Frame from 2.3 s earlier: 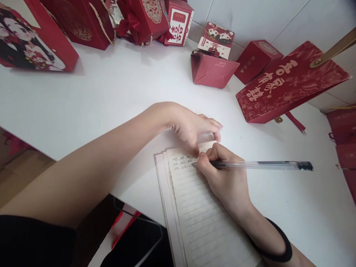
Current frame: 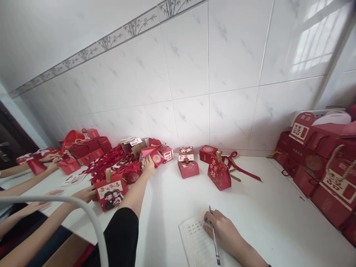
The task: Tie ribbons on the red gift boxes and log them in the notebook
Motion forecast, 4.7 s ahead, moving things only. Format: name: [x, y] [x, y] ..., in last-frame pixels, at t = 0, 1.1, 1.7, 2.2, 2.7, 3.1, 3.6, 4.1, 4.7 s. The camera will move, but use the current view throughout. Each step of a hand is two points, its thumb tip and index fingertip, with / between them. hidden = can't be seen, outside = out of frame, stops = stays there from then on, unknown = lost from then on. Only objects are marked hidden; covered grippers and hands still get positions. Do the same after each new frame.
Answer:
black and clear pen: [214, 235] [221, 237] [223, 238] [222, 237] [237, 228] [226, 223] [223, 216] [223, 216] [233, 216]
red gift box with ribbon bow: [155, 158] outside outside outside outside stops
left hand: [157, 168]/[150, 154] outside/[80, 255] outside outside unknown
right hand: [209, 224]/[205, 222] [210, 229]/[211, 227] [212, 233]/[215, 228] [211, 228]/[214, 227] [218, 211]/[216, 208] [203, 214]/[208, 219] [205, 218]/[214, 226] [207, 218]/[216, 226] [209, 205]/[216, 218]

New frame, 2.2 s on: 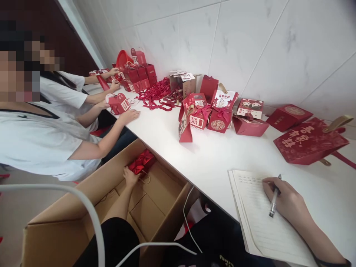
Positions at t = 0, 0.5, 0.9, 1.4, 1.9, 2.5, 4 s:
black and clear pen: [275, 196] [316, 202] [293, 190] [292, 184] [292, 184] [311, 190] [283, 193]
red gift box with ribbon bow: [199, 118] [199, 118] [199, 118] [199, 118] [199, 118] [199, 118] [206, 151]
right hand: [265, 184]/[265, 184] [293, 178]/[284, 174] [261, 171]/[264, 176] [261, 174]/[271, 185] [262, 175]/[274, 186] [275, 167]/[274, 179] [265, 174]/[256, 175]

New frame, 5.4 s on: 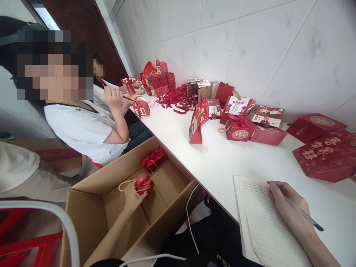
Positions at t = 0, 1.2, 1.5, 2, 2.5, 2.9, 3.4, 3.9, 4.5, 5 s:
black and clear pen: [298, 209] [311, 203] [314, 203] [313, 202] [313, 202] [312, 202] [327, 204] [310, 200] [306, 195] [302, 201]
red gift box with ribbon bow: [143, 185] [138, 170] stops
red gift box with ribbon bow: [239, 129] [239, 129] [239, 129] [239, 129] [239, 129] [239, 129] [239, 129] [239, 129] [246, 126] [225, 129]
right hand: [271, 184]/[267, 185] [289, 175]/[275, 182] [275, 177]/[276, 186] [273, 184]/[285, 198] [275, 185]/[286, 198] [275, 186]/[288, 199] [289, 180]/[296, 197] [280, 178]/[283, 193] [279, 176]/[281, 188] [274, 178]/[264, 185]

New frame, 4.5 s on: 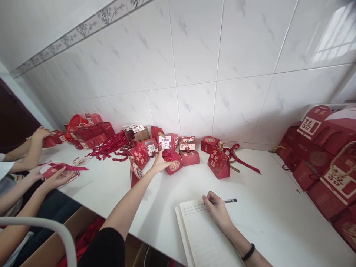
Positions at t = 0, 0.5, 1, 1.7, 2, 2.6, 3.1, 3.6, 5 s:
black and clear pen: [220, 202] [221, 208] [224, 209] hidden hidden hidden [224, 209] [227, 204] [227, 201]
red gift box with ribbon bow: [172, 162] [144, 179] [122, 209] outside outside outside outside outside hidden
left hand: [174, 163]/[165, 150] [131, 181]/[150, 179] [100, 214]/[131, 203] outside outside unknown
right hand: [203, 194]/[209, 204] [201, 198]/[202, 207] [202, 200]/[204, 208] unknown

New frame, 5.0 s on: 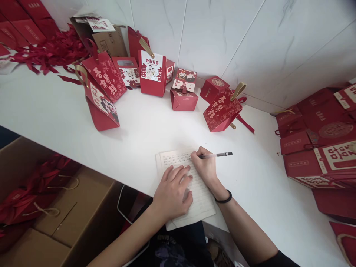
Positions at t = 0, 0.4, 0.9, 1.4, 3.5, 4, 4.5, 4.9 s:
black and clear pen: [215, 155] [218, 155] [217, 153] [203, 164] hidden [201, 164] [190, 191] [179, 193]
red gift box with ribbon bow: [214, 89] [214, 89] [214, 89] [214, 89] [217, 61] [113, 93] [134, 146] [144, 171]
red gift bag with white cartoon panel: [152, 73] [152, 73] [152, 73] [149, 72] [217, 111] stops
left hand: [189, 190]/[193, 178] [189, 191]/[193, 178] [178, 172]/[183, 164] [147, 80]/[141, 54] [217, 57]/[212, 57] [33, 104]/[107, 91] unknown
right hand: [193, 153]/[201, 160] [197, 153]/[206, 159] [198, 145]/[203, 156] [190, 146]/[184, 154] unknown

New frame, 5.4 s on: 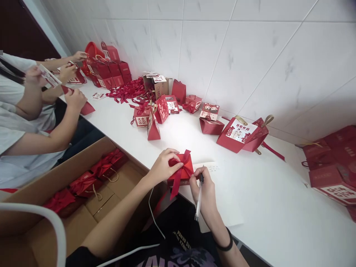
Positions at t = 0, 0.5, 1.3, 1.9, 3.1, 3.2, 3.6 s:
black and clear pen: [199, 197] [212, 213] [171, 228] [195, 164] [215, 176] [215, 175] [208, 184]
left hand: [182, 163]/[179, 164] [181, 165]/[180, 165] [183, 165]/[182, 166] [179, 163]/[170, 172] [170, 159]/[170, 166] [171, 159]/[170, 166] [185, 164]/[185, 162]
right hand: [194, 176]/[195, 177] [198, 182]/[202, 191] [168, 195]/[173, 204] [185, 154]/[191, 156] [197, 165]/[204, 168] [198, 165]/[205, 168] [199, 166]/[204, 171]

